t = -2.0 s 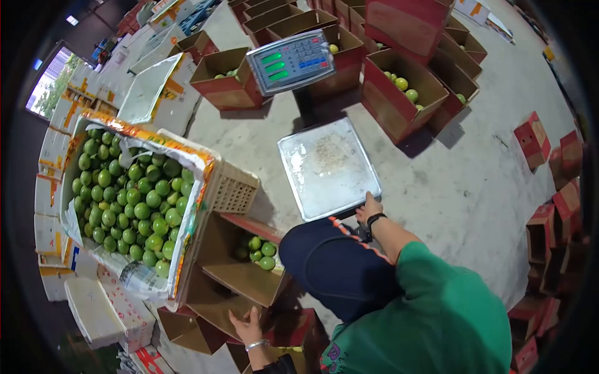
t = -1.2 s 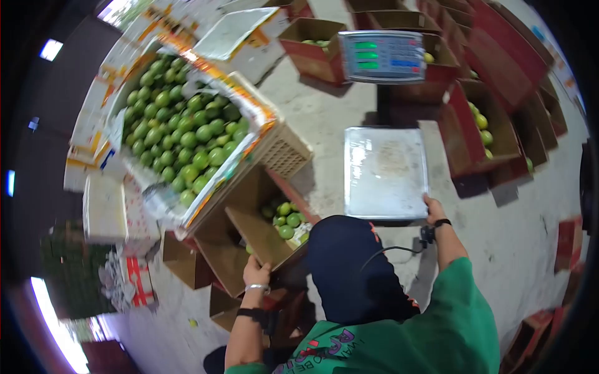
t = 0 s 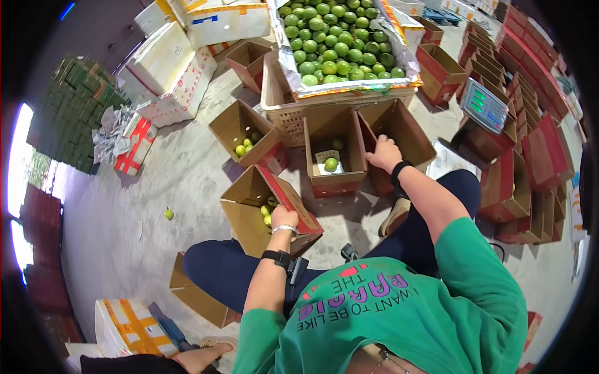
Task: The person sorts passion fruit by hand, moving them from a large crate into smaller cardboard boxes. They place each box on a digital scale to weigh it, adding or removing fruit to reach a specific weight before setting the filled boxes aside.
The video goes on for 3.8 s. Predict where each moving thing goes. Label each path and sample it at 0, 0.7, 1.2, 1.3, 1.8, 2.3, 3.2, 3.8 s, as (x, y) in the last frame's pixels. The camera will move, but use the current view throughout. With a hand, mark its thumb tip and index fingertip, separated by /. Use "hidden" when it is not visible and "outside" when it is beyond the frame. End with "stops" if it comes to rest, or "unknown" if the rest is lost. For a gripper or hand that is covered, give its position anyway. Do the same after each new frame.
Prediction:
red cardboard box of green passion fruit: (397, 142) (389, 141) (378, 139) (382, 144) (393, 151) (383, 150) (390, 144) (395, 146)
red cardboard box of green and yellow passion fruit: (247, 137) (247, 137) (247, 137) (247, 137) (242, 133) (260, 156) (281, 175) (293, 162)
red cardboard box of yellow passion fruit: (270, 213) (172, 157) (169, 198) (184, 208) (192, 213) stops
left hand: (290, 211)/(287, 210) (120, 172)/(123, 167) (161, 185)/(158, 187) (177, 200)/(174, 200) (266, 142)/(256, 134) (278, 173)/(282, 168) (318, 173)/(315, 159) (208, 57)/(210, 39)
right hand: (368, 155)/(383, 141) (370, 143)/(372, 131) (352, 152)/(356, 144) (353, 157)/(358, 155) (362, 166)/(367, 166) (358, 159)/(360, 159) (368, 160)/(368, 159) (444, 40)/(443, 43)

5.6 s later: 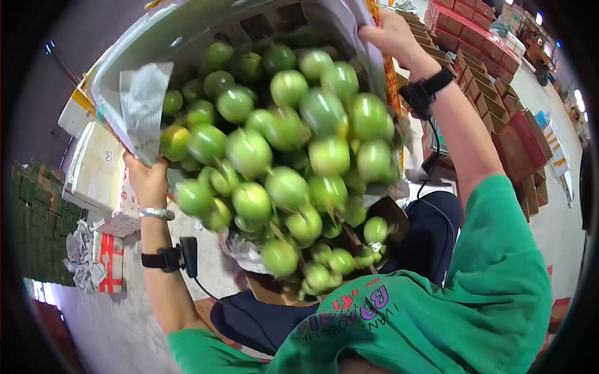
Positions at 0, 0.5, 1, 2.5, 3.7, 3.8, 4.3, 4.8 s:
red cardboard box of green passion fruit: (376, 234) (376, 234) (376, 234) (360, 250) (463, 227) stops
white foam crate of passion fruit with orange tape: (257, 117) (275, 153) (286, 173) (279, 141) stops

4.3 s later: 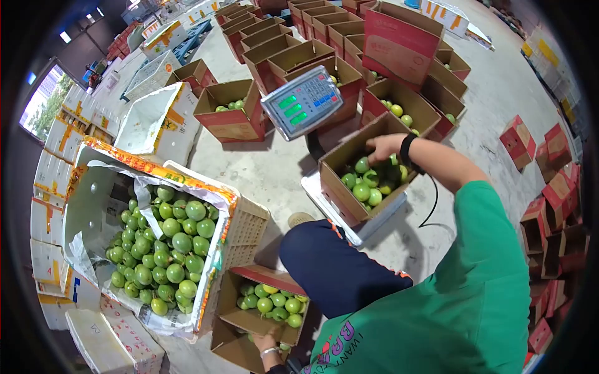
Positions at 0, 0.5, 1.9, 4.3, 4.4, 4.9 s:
left hand: (274, 326)/(258, 320) (281, 317)/(269, 315) (258, 340)/(238, 336) (253, 330)/(252, 335) (269, 320)/(261, 321) (307, 336)/(307, 333)
right hand: (369, 165)/(368, 147) (359, 170)/(365, 152) (402, 189)/(400, 168) (180, 96)/(189, 85) (186, 154)/(196, 136) (275, 277)/(277, 274)

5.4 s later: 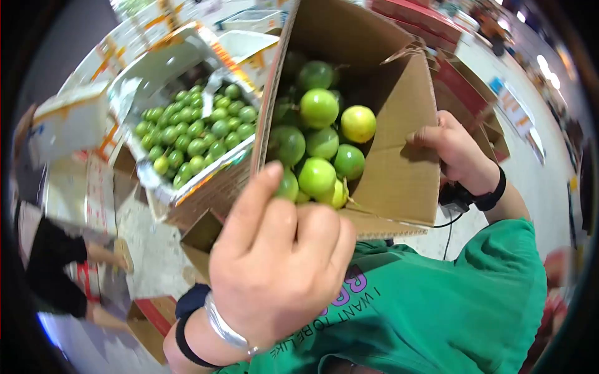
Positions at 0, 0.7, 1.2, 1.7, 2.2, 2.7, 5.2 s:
red cardboard box with paper lining and passion fruit: (346, 126) (385, 165) (385, 165) (385, 165) (385, 165) (385, 165) (373, 52)
red cardboard box of green and yellow passion fruit: (204, 243) (204, 243) (204, 243) (231, 249) (245, 234) (259, 226) (259, 226)
left hand: (313, 237)/(313, 232) (349, 163)/(362, 136) (386, 184)/(395, 183) (240, 236)/(224, 231) (287, 233)/(284, 234) (140, 286)/(134, 284) (184, 305)/(179, 312)
right hand: (410, 139)/(394, 133) (449, 147)/(448, 157) (389, 144)/(393, 142) (375, 165)/(376, 150) (371, 165)/(370, 158) (373, 151)/(370, 149) (397, 38)/(400, 40)

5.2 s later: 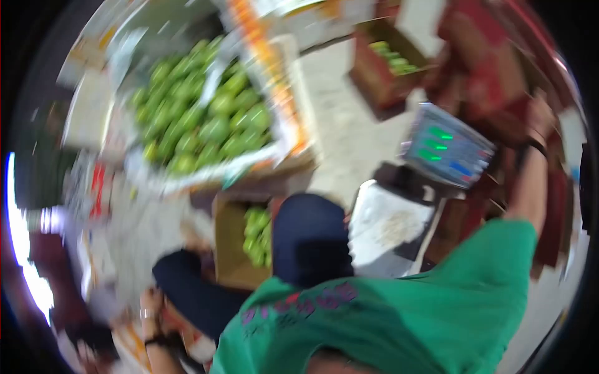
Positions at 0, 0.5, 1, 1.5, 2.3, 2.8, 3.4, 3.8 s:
red cardboard box with paper lining and passion fruit: (491, 82) (498, 91) (506, 102) (514, 113) stops
red cardboard box of green and yellow passion fruit: (245, 240) (245, 240) (239, 239) (207, 261) (228, 315) (439, 324) (406, 239) (406, 239)
red cardboard box of yellow passion fruit: hidden (186, 310) (190, 308) (189, 303) (110, 322) (196, 272) (229, 246) (231, 248)
left hand: (158, 289)/(155, 290) (183, 312)/(171, 312) (179, 316)/(162, 317) (207, 307)/(200, 302) (111, 341)/(112, 337) (161, 292)/(160, 287) (252, 267)/(247, 259) (193, 162)/(165, 129)
right hand: (533, 91)/(534, 94) (251, 197)/(246, 180) (247, 263)/(245, 260) (223, 327)/(207, 324) unknown

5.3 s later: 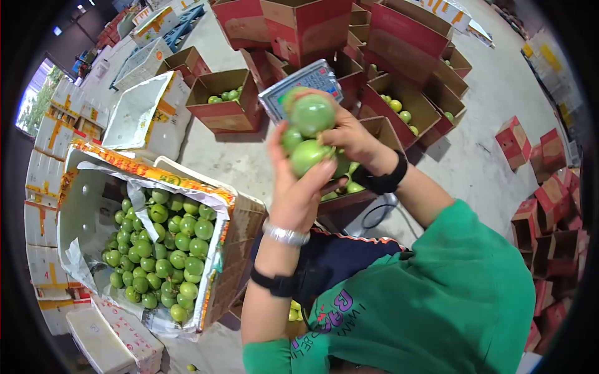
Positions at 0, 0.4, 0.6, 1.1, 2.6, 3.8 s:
red cardboard box of green and yellow passion fruit: (360, 173) (360, 173) (360, 173) (360, 173) (360, 173) (198, 68)
left hand: (326, 169)/(281, 129) (193, 249)/(164, 240) (197, 277)/(157, 265) (192, 283)/(164, 277) (192, 309)/(168, 307) (203, 335)/(197, 334)
right hand: (311, 146)/(296, 104) (440, 90)/(439, 81) (310, 148)/(303, 124) (196, 257)/(180, 234) (393, 187)/(396, 171) (140, 30)/(154, 14)

